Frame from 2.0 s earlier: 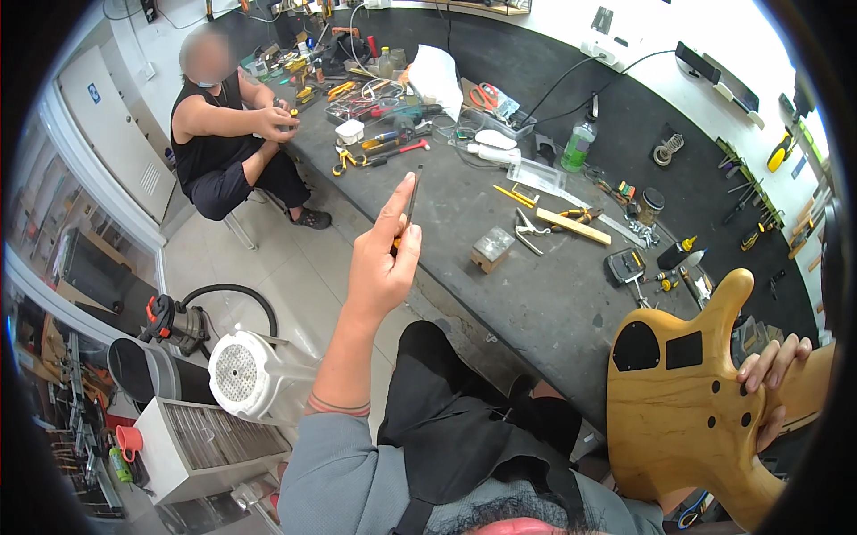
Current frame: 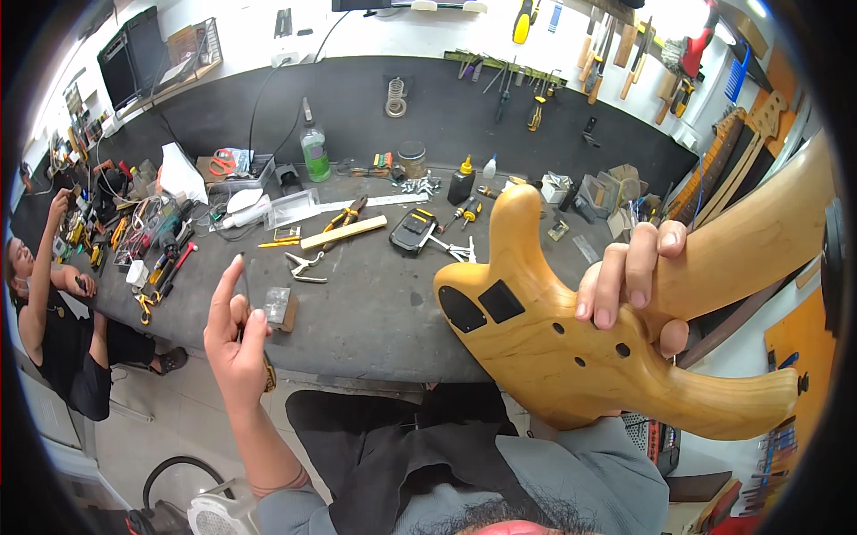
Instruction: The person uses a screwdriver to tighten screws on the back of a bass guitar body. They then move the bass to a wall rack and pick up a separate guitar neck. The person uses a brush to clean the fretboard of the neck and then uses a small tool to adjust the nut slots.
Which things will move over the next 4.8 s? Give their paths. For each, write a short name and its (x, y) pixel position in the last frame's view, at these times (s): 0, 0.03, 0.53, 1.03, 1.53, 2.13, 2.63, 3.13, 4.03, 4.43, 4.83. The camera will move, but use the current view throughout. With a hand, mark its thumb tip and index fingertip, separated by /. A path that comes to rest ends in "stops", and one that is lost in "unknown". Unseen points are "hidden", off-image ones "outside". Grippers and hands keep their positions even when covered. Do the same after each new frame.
yellow and black screwdriver: (262, 350) (271, 348) (448, 129) (479, 126) (482, 113) (482, 113) (482, 113) (482, 113) hidden hidden hidden
natural wood bass guitar: (569, 341) (571, 340) (574, 316) (572, 280) (570, 301) (518, 353) (433, 452) (366, 395) (123, 363) (85, 470) hidden
left hand: (255, 314)/(233, 260) (264, 305)/(245, 252) (476, 83)/(473, 87) (482, 87)/(481, 88) (490, 82)/(489, 93) unknown
right hand: (676, 353)/(668, 226) (675, 354)/(668, 229) (655, 339)/(646, 214) (665, 304)/(642, 188) (676, 274)/(620, 170) (518, 300)/(491, 282) (503, 268)/(504, 292) (501, 315)/(497, 332) (266, 324)/(266, 349) (126, 415)/(146, 437) (160, 531)/outside

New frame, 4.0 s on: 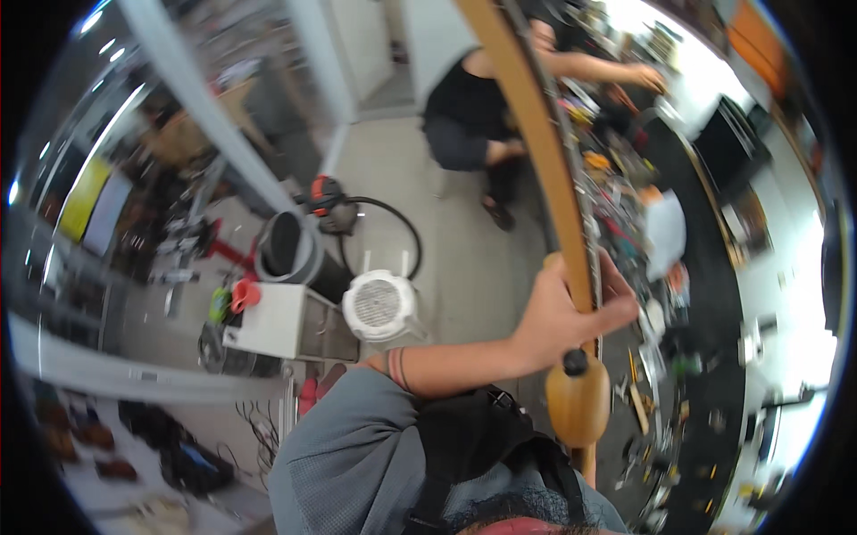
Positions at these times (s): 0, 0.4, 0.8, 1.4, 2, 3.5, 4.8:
natural wood bass guitar: (578, 374) (475, 315) (327, 374) (255, 462) (187, 490) (78, 451) hidden
left hand: (625, 307)/(609, 268) (454, 269)/(410, 242) (212, 464)/(181, 451) outside unknown
right hand: (592, 401)/(575, 398) (501, 290)/(485, 302) (386, 292)/(379, 315) (300, 385)/(303, 403) (228, 446)/(232, 459) (183, 422)/(183, 421) (122, 494)/(125, 502)

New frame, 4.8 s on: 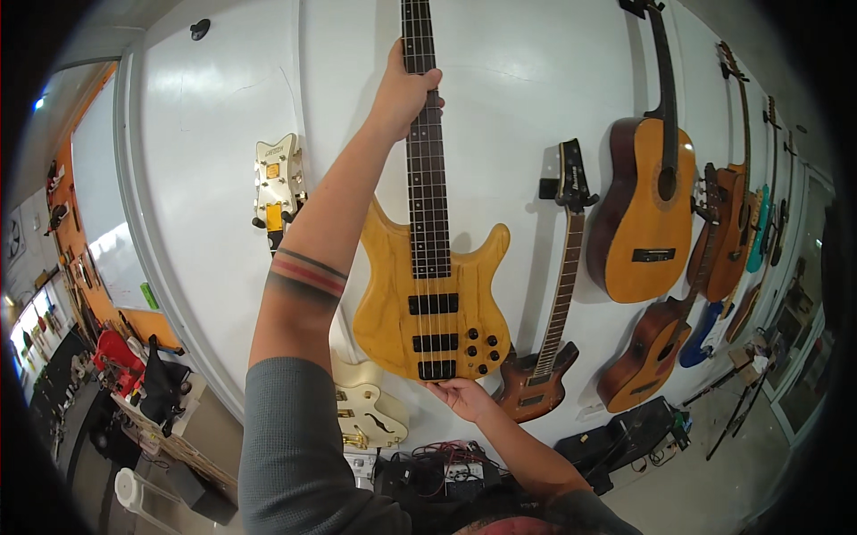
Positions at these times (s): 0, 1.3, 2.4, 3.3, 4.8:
left hand: (440, 74)/(410, 41) (574, 479)/(581, 478) unknown
right hand: (442, 383)/(430, 371) (545, 493)/(543, 483) outside unknown

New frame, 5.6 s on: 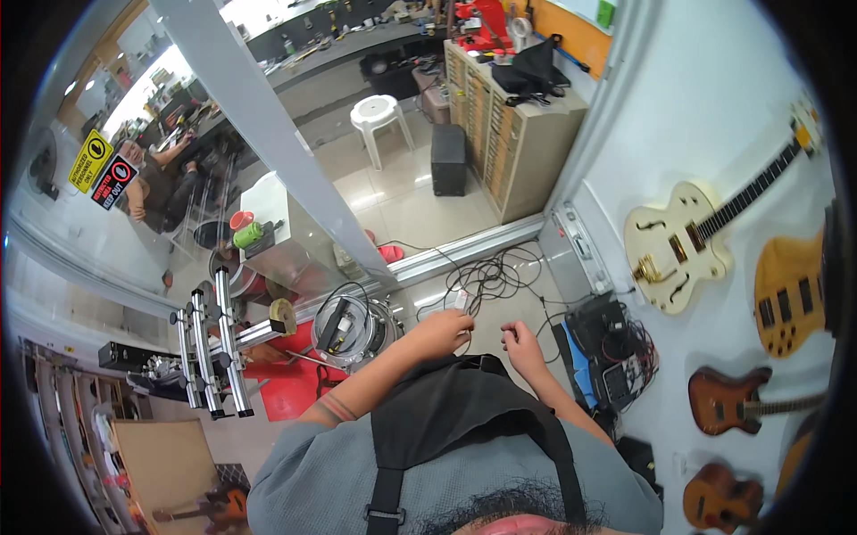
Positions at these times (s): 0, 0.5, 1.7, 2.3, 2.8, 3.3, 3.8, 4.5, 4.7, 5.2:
guitar neck with maple headstock: hidden hidden outside outside outside outside outside (340, 42) (337, 55) (339, 68)
white plastic stool: (379, 118) (379, 118) (379, 118) (379, 118) (379, 118) hidden hidden hidden hidden (357, 134)
left hand: (466, 337)/(467, 328) (421, 227)/(420, 225) (336, 188)/(335, 193) (277, 126)/(276, 129) (298, 105)/(298, 107) (313, 84)/(312, 87) (319, 81)/(317, 85) (304, 89)/(305, 90) (324, 110)/(326, 111) (379, 118)/(381, 126)
right hand: (505, 332)/(503, 330) (467, 235)/(461, 233) (351, 87)/(352, 91) (424, 123)/(427, 127) (402, 74)/(406, 75) outside outside (340, 42)/(341, 45) (338, 52)/(340, 53) (335, 65)/(333, 63)

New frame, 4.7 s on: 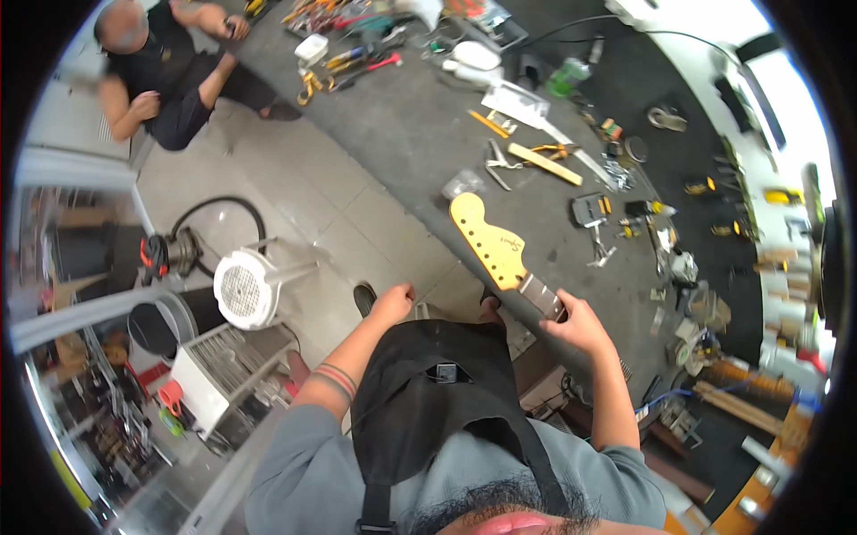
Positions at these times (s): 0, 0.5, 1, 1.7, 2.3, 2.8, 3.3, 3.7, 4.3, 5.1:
guitar neck with maple headstock: (546, 301) (521, 295) (508, 270) (508, 270) (508, 270) (523, 276) (522, 264) (522, 264) (519, 260) (514, 253)
red-handled dusting brush: hidden hidden hidden (794, 369) (817, 343) (729, 346) (512, 326) (455, 285) (444, 238) (440, 234)
white plastic stool: hidden (422, 320) (429, 293) hidden hidden hidden hidden hidden hidden hidden
left hand: (405, 301)/(410, 298) (460, 348)/(454, 343) (459, 319)/(454, 317) (432, 243)/(436, 236) (414, 242)/(433, 223) (454, 237)/(479, 229) (433, 301)/(446, 266) (409, 325)/(424, 294) (423, 274)/(427, 248) (404, 258)/(412, 234)
right hand: (544, 326)/(554, 308) (514, 304)/(527, 283) (453, 210)/(463, 171) (642, 255)/(661, 246) (819, 309)/(815, 336) unknown

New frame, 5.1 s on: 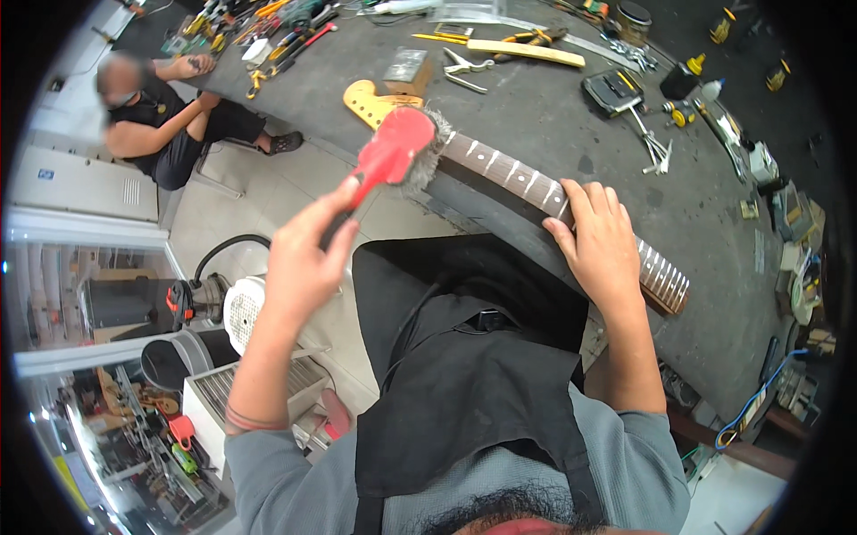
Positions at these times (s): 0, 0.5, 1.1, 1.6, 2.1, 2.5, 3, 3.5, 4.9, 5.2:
guitar neck with maple headstock: (525, 182) (531, 204) (550, 221) (538, 232) (566, 248) (582, 257) (610, 260) (625, 272) (555, 235) (540, 233)
red-handled dusting brush: (382, 163) (345, 132) (392, 149) (596, 258) (514, 238) (435, 215) (712, 339) (701, 353) (621, 303) (276, 181)
left hand: (343, 212)/(343, 173) (315, 182)/(315, 150) (339, 205)/(345, 165) (512, 309)/(549, 268) (445, 290)/(482, 244) (386, 274)/(410, 223) (642, 338)/(686, 323) (643, 355)/(690, 342) (539, 345)/(579, 305) (291, 250)/(278, 224)
right hand: (550, 223)/(569, 183) (570, 257)/(587, 209) (622, 297)/(651, 256) (635, 311)/(671, 278) (633, 310)/(676, 275) (652, 324)/(705, 287) (667, 330)/(730, 302) (665, 330)/(736, 304) (655, 321)/(693, 272) (631, 310)/(657, 263)

